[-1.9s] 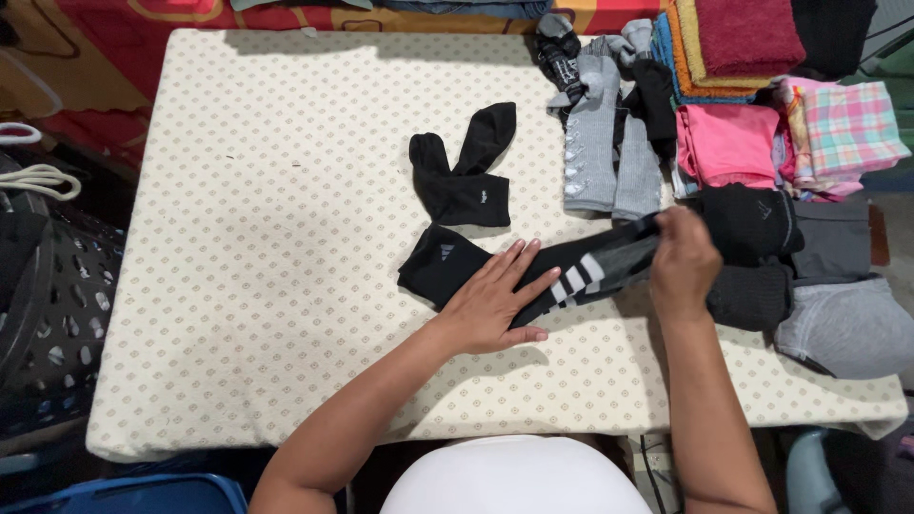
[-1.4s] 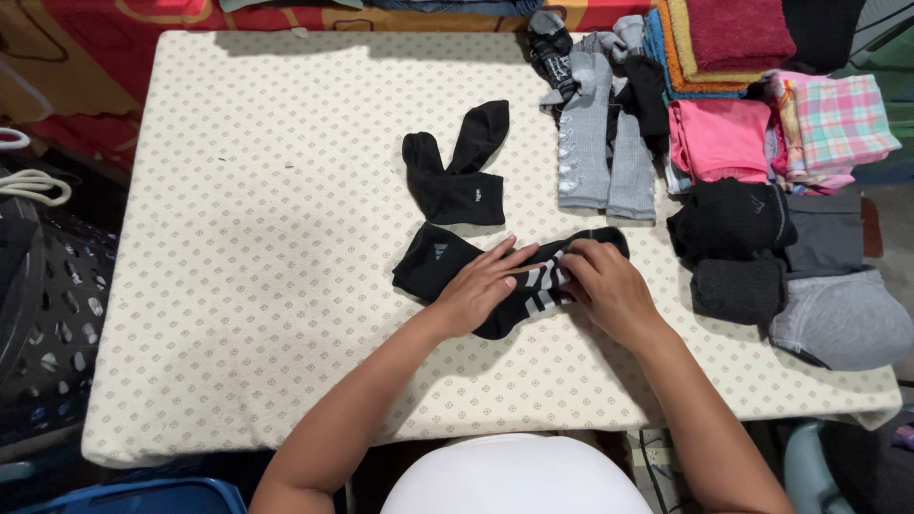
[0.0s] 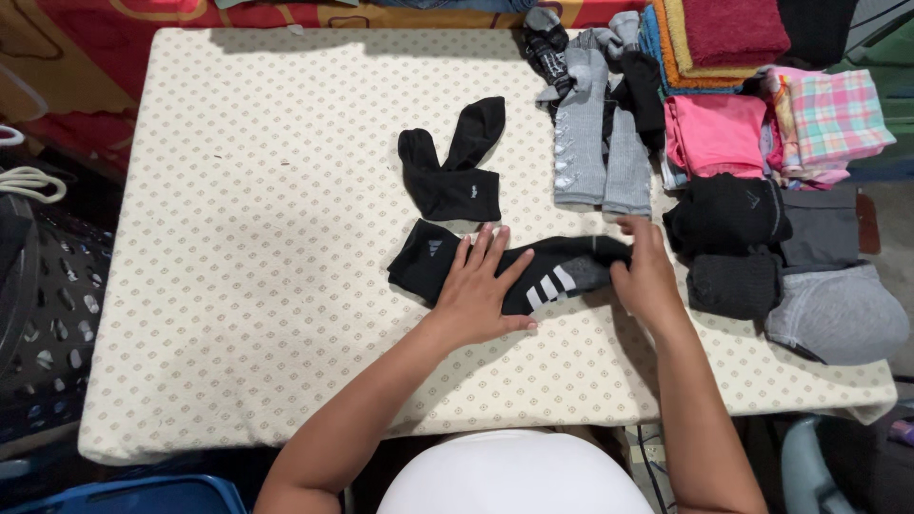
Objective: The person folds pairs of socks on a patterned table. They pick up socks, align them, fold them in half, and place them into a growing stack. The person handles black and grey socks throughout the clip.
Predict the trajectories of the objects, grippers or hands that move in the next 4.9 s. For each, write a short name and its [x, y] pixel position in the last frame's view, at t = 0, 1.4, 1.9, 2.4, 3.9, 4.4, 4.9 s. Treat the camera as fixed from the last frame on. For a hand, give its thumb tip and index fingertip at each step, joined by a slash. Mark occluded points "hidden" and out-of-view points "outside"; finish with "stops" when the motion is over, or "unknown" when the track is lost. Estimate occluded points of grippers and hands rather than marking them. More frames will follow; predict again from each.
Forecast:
pair of black socks with white stripes: [520, 278] [526, 260] [528, 279] [507, 285] [503, 284] [506, 279] [496, 277]
left hand: [537, 328]/[531, 254] [527, 215]/[522, 206] [560, 244]/[555, 219] [445, 246]/[421, 228] [448, 254]/[430, 213] [552, 317]/[559, 282] [563, 357]/[571, 303]
right hand: [616, 264]/[618, 226] [532, 259]/[546, 250] [611, 253]/[637, 221] [589, 249]/[606, 227] [581, 252]/[599, 245] [593, 232]/[603, 240] [574, 279]/[598, 243]

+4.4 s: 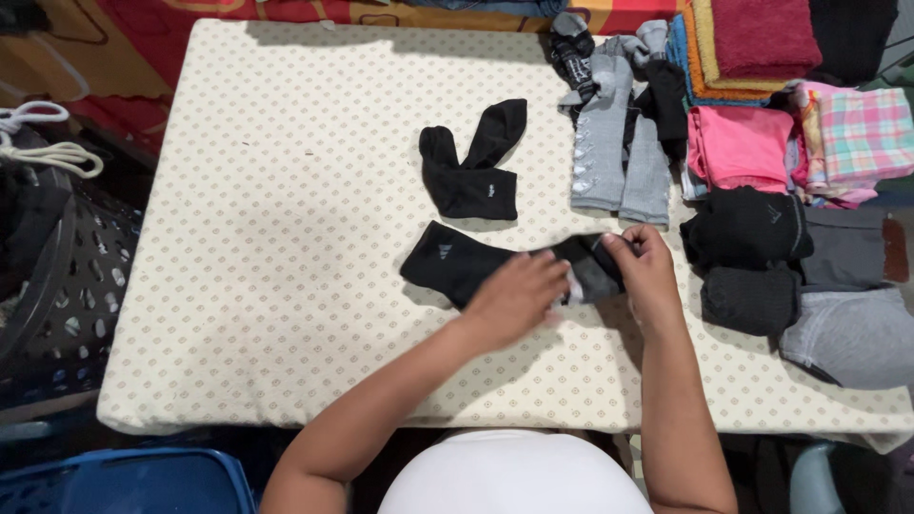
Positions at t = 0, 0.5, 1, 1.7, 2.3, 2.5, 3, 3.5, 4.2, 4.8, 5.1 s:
pair of black socks with white stripes: [517, 274] [508, 272] [516, 278] [504, 269] [512, 277] [512, 281] [504, 284] [481, 271] [446, 263] [462, 254] [519, 183]
left hand: [561, 314]/[570, 280] [570, 355]/[581, 302] [520, 268]/[528, 263] [543, 284]/[531, 245] [540, 284]/[523, 269] [533, 278]/[524, 264] [517, 269]/[505, 264] [524, 326]/[511, 249] [412, 240]/[401, 245] [457, 255]/[426, 208] [514, 242]/[512, 178]
right hand: [608, 232]/[618, 241] [585, 278]/[612, 243] [540, 303]/[557, 260] [548, 297]/[572, 248] [555, 290]/[567, 250] [556, 289]/[567, 251] [559, 289]/[569, 253] [528, 288]/[552, 245] [447, 318]/[430, 276] [461, 304]/[458, 273] [515, 227]/[524, 192]

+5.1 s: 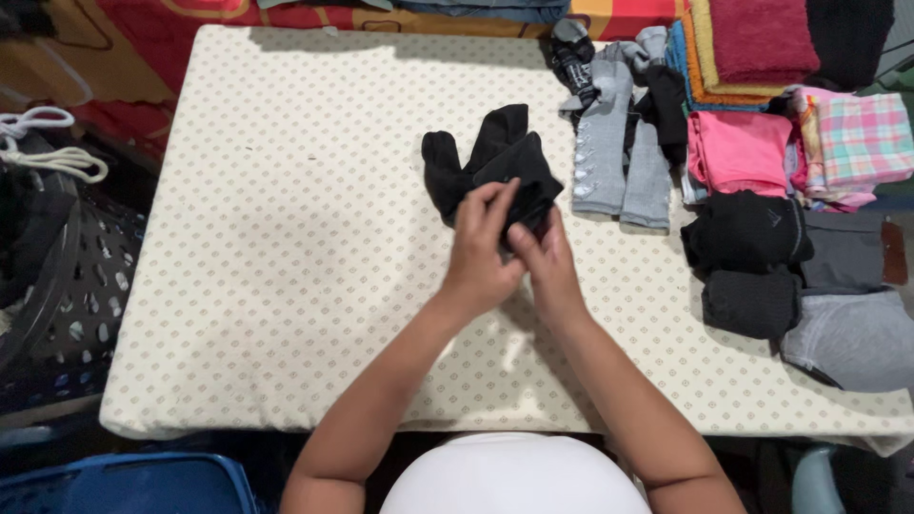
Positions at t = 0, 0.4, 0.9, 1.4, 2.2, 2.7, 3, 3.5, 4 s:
pair of black socks with white stripes: [521, 186] [520, 199] [521, 197] [544, 213] [485, 302] [489, 310] [520, 255] [514, 238] [517, 216]
left hand: [517, 244]/[514, 181] [525, 228]/[522, 207] [524, 227]/[519, 215] [522, 249]/[527, 244] [543, 239]/[549, 242] [560, 264]/[570, 275] [484, 229]/[528, 219] [500, 211]/[487, 200] [512, 218]/[487, 181]
right hand: [517, 229]/[526, 195] [542, 223]/[534, 209] [530, 231]/[547, 203] [582, 218]/[579, 205] [509, 300]/[492, 281] [525, 325]/[497, 304] [542, 275]/[528, 251] [525, 268]/[526, 234] [548, 217]/[554, 196]

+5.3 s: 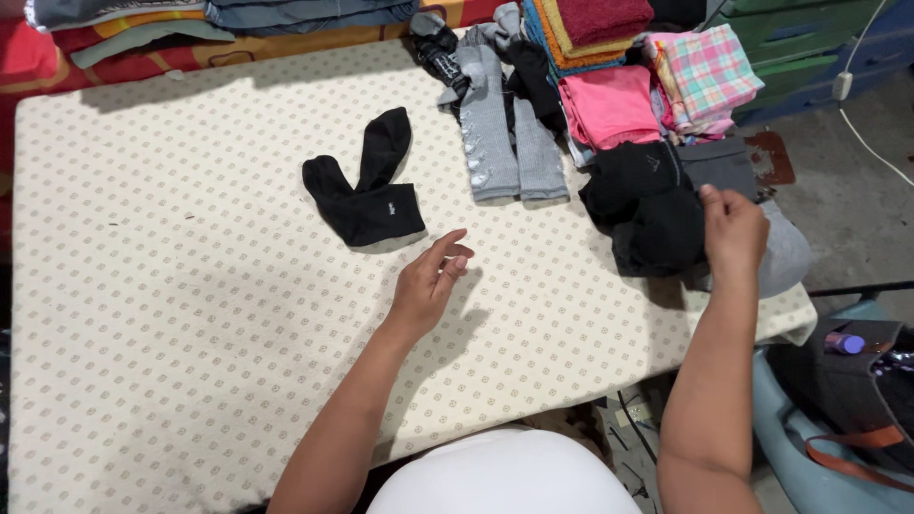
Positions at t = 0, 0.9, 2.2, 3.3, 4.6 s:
plain black sock: [534, 81] [534, 81] [449, 236] [436, 246] [431, 261]
left hand: [465, 256]/[466, 233] [447, 247]/[445, 227] [409, 229]/[413, 205] [379, 224]/[369, 207] [412, 252]/[416, 232]
right hand: [705, 187]/[713, 205] [536, 140]/[544, 117] [467, 207]/[458, 202] [485, 251]/[480, 221] [457, 254]/[441, 220]

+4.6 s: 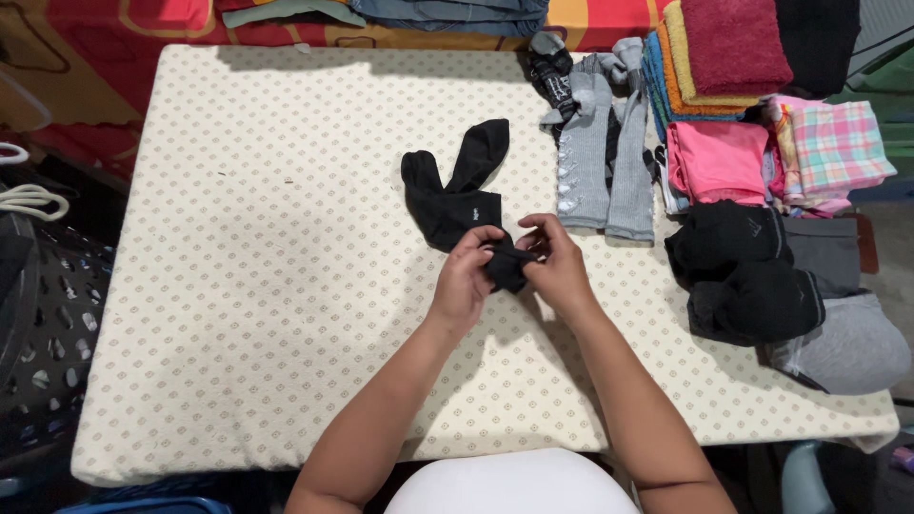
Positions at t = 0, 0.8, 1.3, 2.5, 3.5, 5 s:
plain black sock: [507, 264] [490, 265] [505, 249] [517, 272] [562, 237] [586, 288]
left hand: [491, 253]/[499, 234] [477, 257]/[480, 219] [495, 252]/[496, 218] [488, 262]/[502, 244] [518, 266]/[518, 245] [465, 230]/[438, 179]
right hand: [530, 264]/[523, 227] [500, 279]/[493, 251] [510, 255]/[509, 215] [528, 229]/[511, 237] [655, 186]/[636, 204] [449, 198]/[453, 195]

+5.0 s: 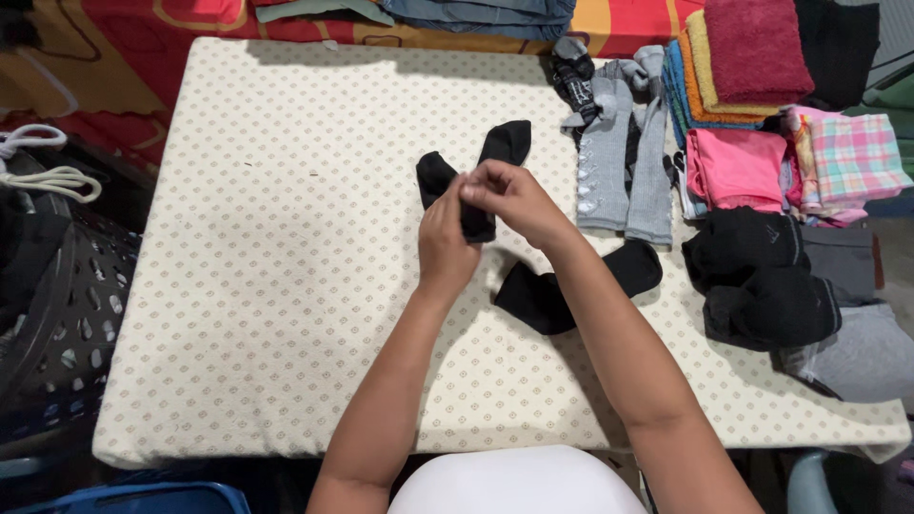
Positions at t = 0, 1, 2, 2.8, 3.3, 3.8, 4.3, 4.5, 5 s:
plain black sock: [500, 154] [514, 179] [512, 228] [519, 253] [510, 241] [530, 246] [516, 239] [535, 255] [552, 264]
black sock with small white logo: [460, 204] [459, 244] [453, 236] stops
left hand: [483, 224]/[459, 172] [453, 201]/[436, 166] [490, 243]/[487, 213] [508, 262]/[509, 214] [490, 235]/[487, 198] [530, 263]/[534, 225] [493, 240]/[503, 208] [514, 252]/[527, 242] [541, 314]/[560, 268]
right hand: [468, 191]/[471, 189] [533, 193]/[533, 178] [515, 250]/[523, 226] [526, 249]/[535, 219] [516, 255]/[518, 223] [542, 240]/[548, 205] [533, 248]/[528, 216] [560, 209]/[541, 214] [520, 223]/[510, 225]

